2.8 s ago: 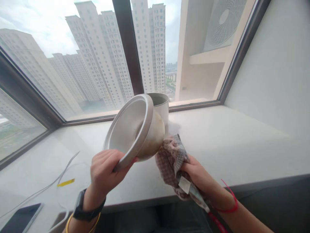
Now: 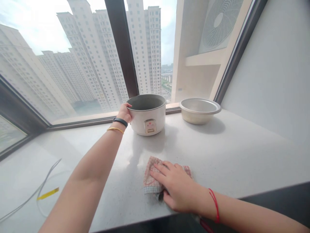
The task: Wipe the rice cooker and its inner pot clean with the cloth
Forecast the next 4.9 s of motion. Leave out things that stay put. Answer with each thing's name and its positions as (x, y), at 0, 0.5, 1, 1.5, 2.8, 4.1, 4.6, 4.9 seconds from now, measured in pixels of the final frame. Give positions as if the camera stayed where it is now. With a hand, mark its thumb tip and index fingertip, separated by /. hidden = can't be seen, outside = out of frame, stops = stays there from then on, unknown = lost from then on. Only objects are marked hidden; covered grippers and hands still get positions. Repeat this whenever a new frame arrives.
white rice cooker: (147, 115) (137, 124) (140, 146) (144, 152) (144, 154) (147, 150) (152, 153) (150, 152)
pink patterned cloth: (160, 175) (208, 162) (166, 146) hidden hidden (185, 154) (127, 182) hidden
left hand: (133, 106)/(129, 105) (112, 130)/(108, 124) (118, 152)/(112, 125) (122, 156)/(109, 131) (120, 160)/(109, 137) (125, 154)/(114, 128) (127, 150)/(116, 134) (119, 150)/(112, 133)
right hand: (165, 194)/(149, 173) (202, 152)/(199, 138) (163, 148)/(159, 145) unknown

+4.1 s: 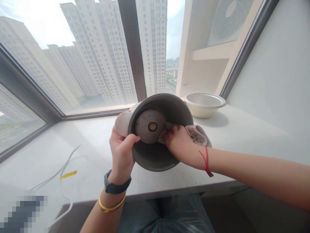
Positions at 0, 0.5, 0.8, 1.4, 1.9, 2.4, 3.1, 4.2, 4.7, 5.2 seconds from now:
white rice cooker: (157, 132) (161, 134) (160, 132) (160, 132) (161, 135) (163, 133) (154, 122) (150, 122) (152, 125) (159, 127)
pink patterned cloth: (190, 134) (146, 137) (145, 155) (178, 114) (167, 122) (178, 155) (204, 135) (155, 139) (185, 151) (217, 164)
left hand: (139, 134)/(129, 114) (142, 130)/(131, 119) (135, 129)/(127, 118) (140, 127)/(131, 116) (142, 130)/(133, 118) (144, 130)/(134, 118) (133, 124)/(127, 117) (131, 118)/(129, 120) (132, 132)/(128, 124) (151, 128)/(144, 123)
right hand: (164, 143)/(159, 140) (146, 117)/(143, 112) (139, 133)/(131, 125) (171, 123)/(163, 117) (157, 125)/(148, 118) (159, 152)/(149, 145) (202, 125)/(196, 112) (158, 152)/(150, 139) unknown

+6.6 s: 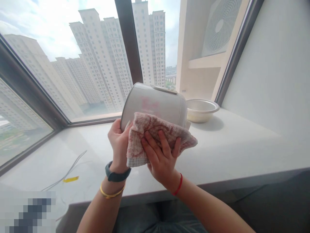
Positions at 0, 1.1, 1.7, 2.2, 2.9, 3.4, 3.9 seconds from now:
white rice cooker: (155, 110) (148, 125) (153, 132) (153, 133) (150, 127) (151, 131) hidden
pink patterned cloth: (157, 135) (168, 111) (182, 122) (182, 129) (177, 137) (176, 134) hidden
left hand: (138, 120)/(131, 123) (142, 137)/(136, 136) (149, 140)/(144, 136) (142, 143)/(138, 138) (165, 127)/(156, 138) (137, 126)/(136, 137) (131, 129)/(127, 111)
right hand: (149, 153)/(140, 141) (169, 121)/(163, 108) (177, 126)/(177, 120) (179, 129)/(177, 125) (174, 135)/(173, 133) (173, 126)/(171, 124) unknown

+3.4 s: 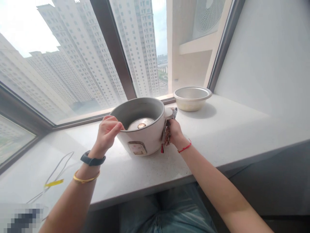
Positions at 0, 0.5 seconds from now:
left hand: (122, 123)/(123, 135) (116, 127)/(111, 107)

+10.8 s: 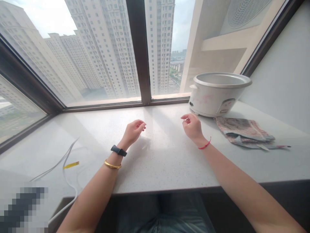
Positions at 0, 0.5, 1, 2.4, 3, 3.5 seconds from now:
left hand: (145, 124)/(146, 126) (140, 124)/(142, 125) (146, 132)/(146, 134) (154, 133)/(152, 135) (133, 118)/(134, 127) (145, 130)/(144, 132)
right hand: (185, 122)/(181, 120) (182, 122)/(181, 121) (180, 123)/(179, 122) (176, 126)/(175, 126) stops

